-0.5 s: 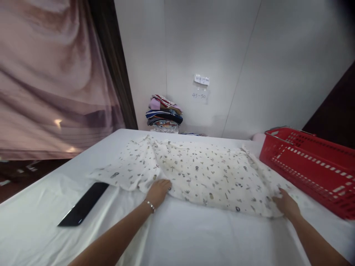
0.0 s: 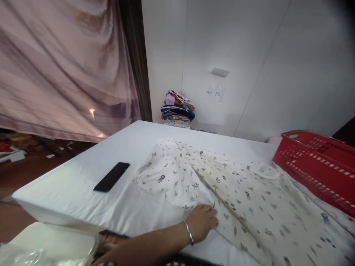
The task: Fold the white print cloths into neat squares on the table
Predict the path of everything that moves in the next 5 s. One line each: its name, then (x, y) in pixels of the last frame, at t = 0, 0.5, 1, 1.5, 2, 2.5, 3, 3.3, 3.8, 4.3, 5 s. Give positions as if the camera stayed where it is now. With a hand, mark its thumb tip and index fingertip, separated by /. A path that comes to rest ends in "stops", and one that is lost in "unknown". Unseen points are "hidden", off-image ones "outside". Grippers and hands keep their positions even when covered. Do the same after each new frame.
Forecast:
white printed cloth: (240, 199) (235, 198) (232, 194) (213, 187) (199, 178) (219, 196) (226, 194) (220, 189) (190, 186) (199, 189) (213, 202)
left hand: (213, 226)/(219, 225) (164, 197)/(169, 190) (155, 174)/(154, 169) (153, 172)/(155, 169) (150, 188)/(154, 189) (155, 168)/(156, 167) (166, 160)/(163, 159) (166, 160)/(165, 160) (154, 146)/(153, 142) (166, 151)/(167, 144) (172, 165)/(177, 157)

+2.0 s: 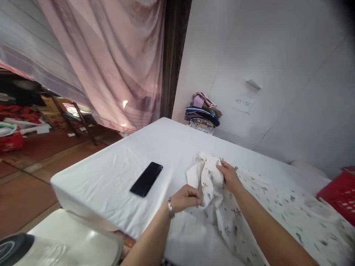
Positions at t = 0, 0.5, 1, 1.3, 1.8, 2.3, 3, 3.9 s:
white printed cloth: (266, 208) (290, 237) (288, 233) (280, 223) (258, 218) (284, 230) (313, 257) (277, 241)
left hand: (199, 204)/(202, 206) (191, 176)/(190, 174) (198, 167)/(193, 165) (197, 167)/(196, 166) (195, 151)/(194, 147) (219, 163)/(219, 155) (231, 184)/(235, 174) (198, 196)/(198, 195)
right hand: (218, 165)/(216, 162) (237, 252)/(227, 239) (215, 186)/(216, 184) (207, 186)/(211, 191) (258, 163)/(258, 163) (226, 164)/(228, 166) (242, 176)/(240, 178) (251, 134)/(246, 126)

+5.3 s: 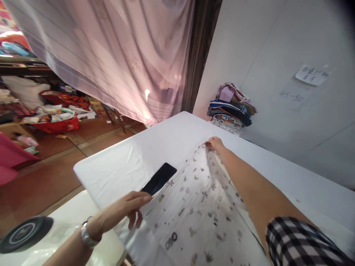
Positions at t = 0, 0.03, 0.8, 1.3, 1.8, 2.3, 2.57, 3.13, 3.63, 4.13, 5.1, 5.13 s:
white printed cloth: (214, 214) (214, 214) (267, 258) outside (279, 265) (274, 249) (265, 241) (264, 235) (266, 235) (257, 224) (252, 218) (251, 218)
left hand: (152, 203)/(154, 210) (152, 204)/(152, 212) (149, 210)/(138, 211) (249, 176)/(243, 175) (236, 180)/(236, 180) (243, 165)/(246, 163) (245, 167)/(244, 163) (216, 152)/(216, 152) (213, 146)/(214, 146) (216, 153)/(219, 152) (201, 142)/(197, 143) (200, 141)/(196, 143)
right hand: (208, 141)/(208, 138) (207, 141)/(207, 139) (307, 201)/(302, 198) (320, 215)/(308, 211) (320, 228)/(317, 228) (323, 212)/(316, 209) (330, 215)/(320, 212) (321, 214)/(315, 212) (318, 214)/(315, 215) unknown

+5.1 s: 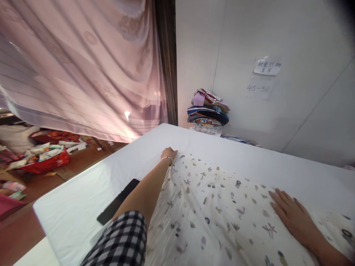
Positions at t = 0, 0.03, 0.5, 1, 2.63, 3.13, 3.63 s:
left hand: (176, 151)/(173, 153) (175, 150)/(173, 152) (174, 154)/(173, 154) (174, 146)/(172, 145) (174, 173)/(182, 167) (179, 151)/(176, 151) (178, 154)/(177, 151)

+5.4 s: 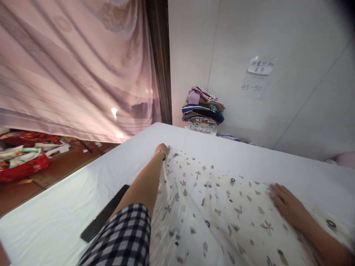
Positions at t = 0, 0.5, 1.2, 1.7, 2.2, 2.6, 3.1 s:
white printed cloth: hidden (236, 218) (231, 217) (224, 213) (222, 210) (219, 218) (221, 215)

